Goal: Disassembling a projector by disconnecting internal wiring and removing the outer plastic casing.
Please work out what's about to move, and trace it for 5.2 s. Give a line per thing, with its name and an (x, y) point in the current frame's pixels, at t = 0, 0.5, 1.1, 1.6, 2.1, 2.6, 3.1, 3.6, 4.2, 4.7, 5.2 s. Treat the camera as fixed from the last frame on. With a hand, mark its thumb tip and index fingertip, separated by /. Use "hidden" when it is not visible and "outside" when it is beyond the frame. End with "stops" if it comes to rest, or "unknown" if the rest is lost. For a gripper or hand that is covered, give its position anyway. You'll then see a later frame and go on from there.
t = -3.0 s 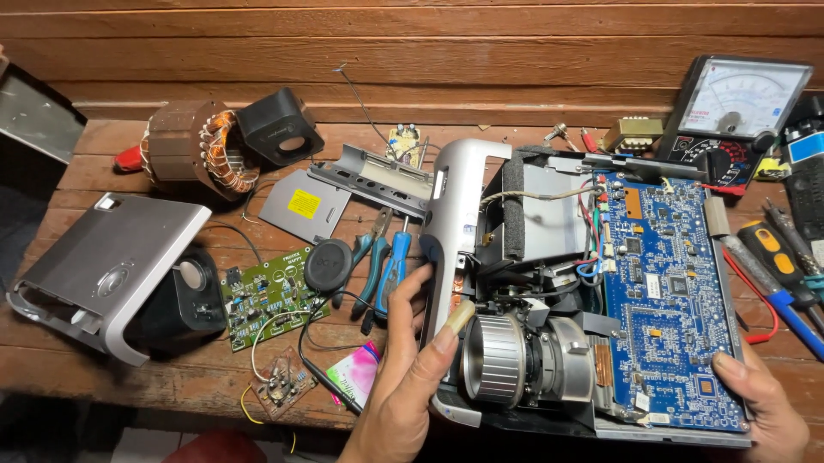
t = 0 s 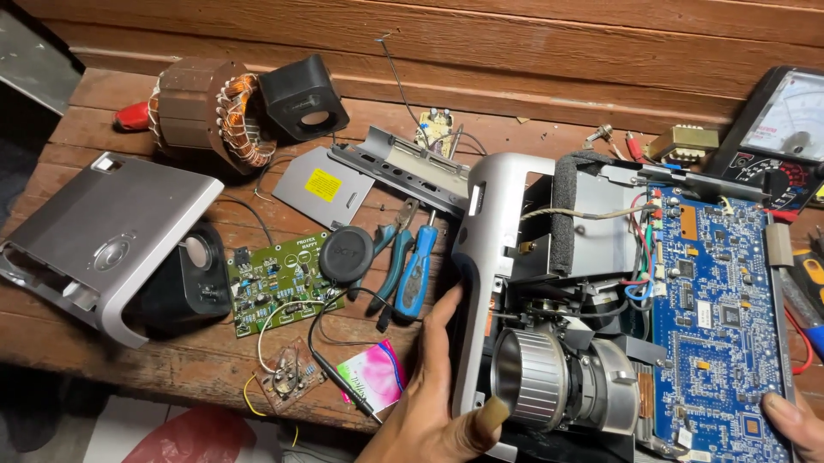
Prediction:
open projector body with blue circuit board: (650, 315) (644, 313) (639, 311) (634, 304) (619, 305) (612, 310) (604, 293) stops
silver Acer front casing panel: (487, 286) (495, 287) (484, 285) (470, 271) (452, 236) (445, 244) (491, 217) (532, 254) (524, 356) (524, 356) (486, 298)
left hand: (499, 405)/(462, 281) (538, 429)/(469, 284) (496, 402)/(461, 282) (485, 371)/(444, 278) (459, 354)/(414, 252) (435, 361)/(413, 249) (443, 367)/(438, 233) (463, 383)/(460, 256) (387, 333)/(405, 294) (400, 321)/(438, 272) (403, 292)/(443, 254)

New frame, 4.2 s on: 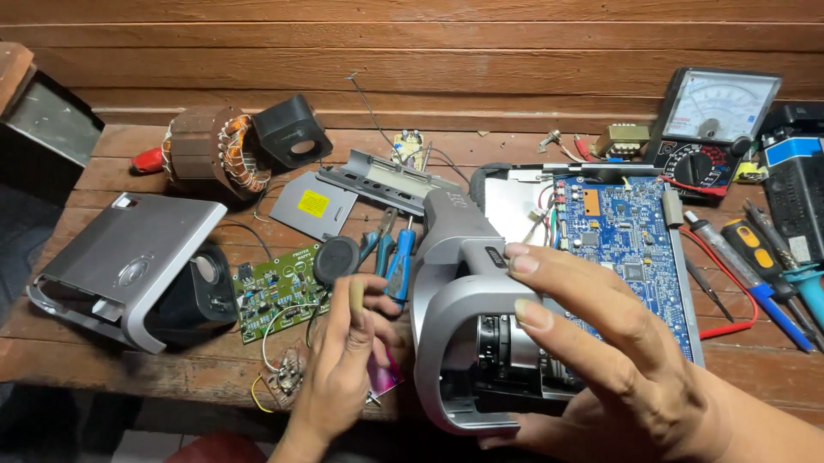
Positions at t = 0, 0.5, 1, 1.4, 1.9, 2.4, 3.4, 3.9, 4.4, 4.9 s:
silver Acer front casing panel: (457, 296) (461, 300) (441, 270) (426, 257) (423, 253) (423, 250) (444, 233) (448, 236) stops
left hand: (365, 309)/(384, 283) (374, 296)/(410, 262) (375, 272)/(411, 245) (406, 291)/(415, 241) (426, 300)/(421, 239) (419, 287)/(427, 233) (441, 250)/(436, 220) (443, 255)/(436, 223) (441, 271)/(432, 230) (449, 271)/(447, 230)
right hand: (489, 434)/(537, 313) (483, 444)/(542, 330) (456, 409)/(479, 345) (414, 382)/(398, 375) (436, 416)/(424, 381) (589, 304)/(563, 269) (546, 249)/(524, 235) (543, 245)/(523, 235) (575, 226)/(553, 213) (545, 268)/(530, 246)

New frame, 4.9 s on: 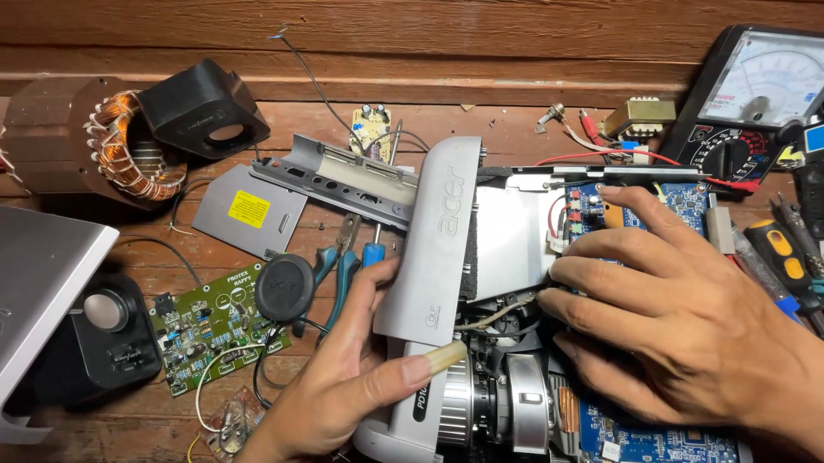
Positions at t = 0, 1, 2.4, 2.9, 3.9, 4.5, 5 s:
open projector body with blue circuit board: (566, 289) (566, 289) (566, 289) (566, 289) (566, 289) (579, 302) (571, 298)
silver Acer front casing panel: (429, 296) (438, 294) (469, 234) (470, 225) (432, 308) (427, 289) (425, 287)
left hand: (431, 357)/(424, 266) (425, 362)/(400, 255) outside/(544, 317) outside/(538, 319) (403, 347)/(416, 260) (416, 342)/(427, 266) (413, 331)/(432, 279)
right hand: (564, 343)/(540, 306) (567, 344)/(535, 309) (579, 368)/(565, 332) (578, 369)/(572, 338) outside outside/(672, 352) (717, 455)/(674, 357)

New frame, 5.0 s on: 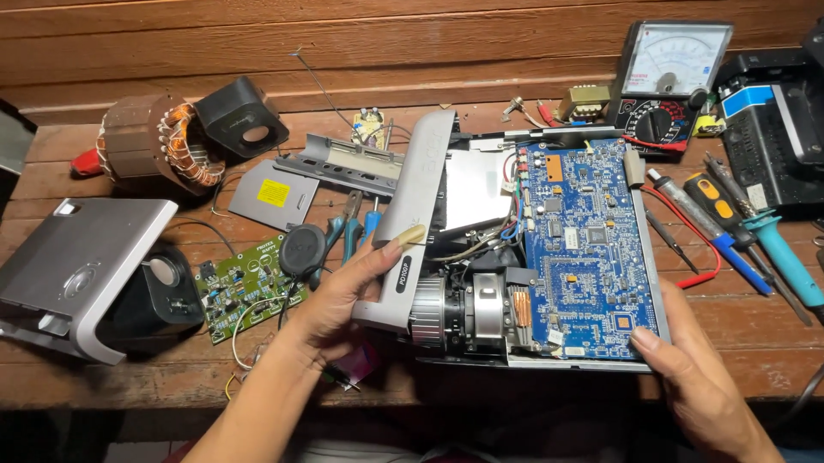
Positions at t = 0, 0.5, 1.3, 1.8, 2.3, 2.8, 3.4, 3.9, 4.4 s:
open projector body with blue circuit board: (541, 251) (549, 241) (554, 245) (544, 257) (562, 253) (577, 255) (582, 255) stops
silver Acer front casing panel: (408, 225) (418, 220) (419, 236) (414, 250) (424, 246) (437, 251) (446, 254) stops
left hand: (398, 251)/(416, 226) (409, 239)/(416, 208) (422, 274)/(403, 218) (423, 287)/(419, 246) (439, 285)/(423, 244) (455, 295)/(431, 243) (461, 295)/(438, 249) (461, 288)/(447, 249) (462, 296)/(445, 251)
right hand: (642, 329)/(614, 272) (657, 311)/(618, 255) (668, 313)/(623, 252) (684, 320)/(641, 260) (716, 326)/(652, 281) (687, 262)/(639, 230) (708, 333)/(665, 278) (715, 334)/(674, 276) (712, 331)/(672, 271)

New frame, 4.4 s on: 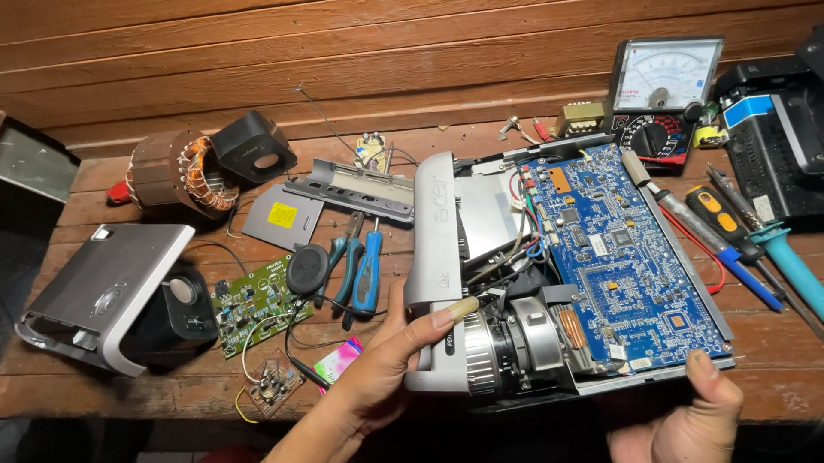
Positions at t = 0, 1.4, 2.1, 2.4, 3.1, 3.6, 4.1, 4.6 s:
open projector body with blue circuit board: (585, 268) (575, 250) (580, 260) (580, 261) (571, 258) (574, 253) (562, 251) (555, 251)
silver Acer front casing panel: (438, 270) (440, 258) (450, 269) (449, 268) (451, 268) (454, 260) (445, 261) (440, 255)
left hand: (447, 314)/(438, 269) (443, 303)/(434, 276) (467, 316)/(445, 282) (462, 316)/(442, 287) (468, 314)/(441, 283) (476, 332)/(437, 263) (402, 313)/(410, 270) (403, 312)/(400, 269)
right hand: (693, 350)/(664, 287) (687, 335)/(644, 262) (686, 344)/(652, 255) (686, 347)/(654, 262) (661, 349)/(636, 273) (655, 349)/(632, 272) (650, 342)/(631, 274) (663, 359)/(617, 291)

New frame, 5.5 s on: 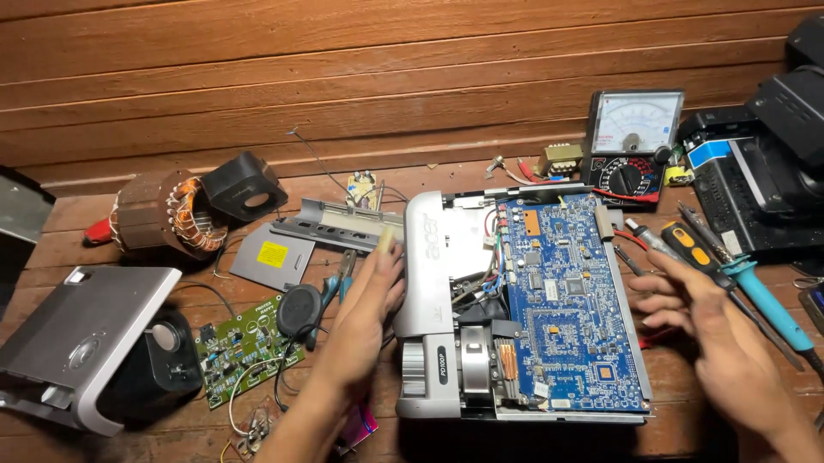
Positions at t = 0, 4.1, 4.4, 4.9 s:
open projector body with blue circuit board: (541, 306) (602, 322) (585, 293) (548, 282)
silver Acer front casing panel: (426, 306) (430, 327) (441, 299) (425, 287)
left hand: (383, 259)/(396, 230) (389, 455)/(391, 245) (467, 412)/(393, 238) (434, 344)/(404, 241)

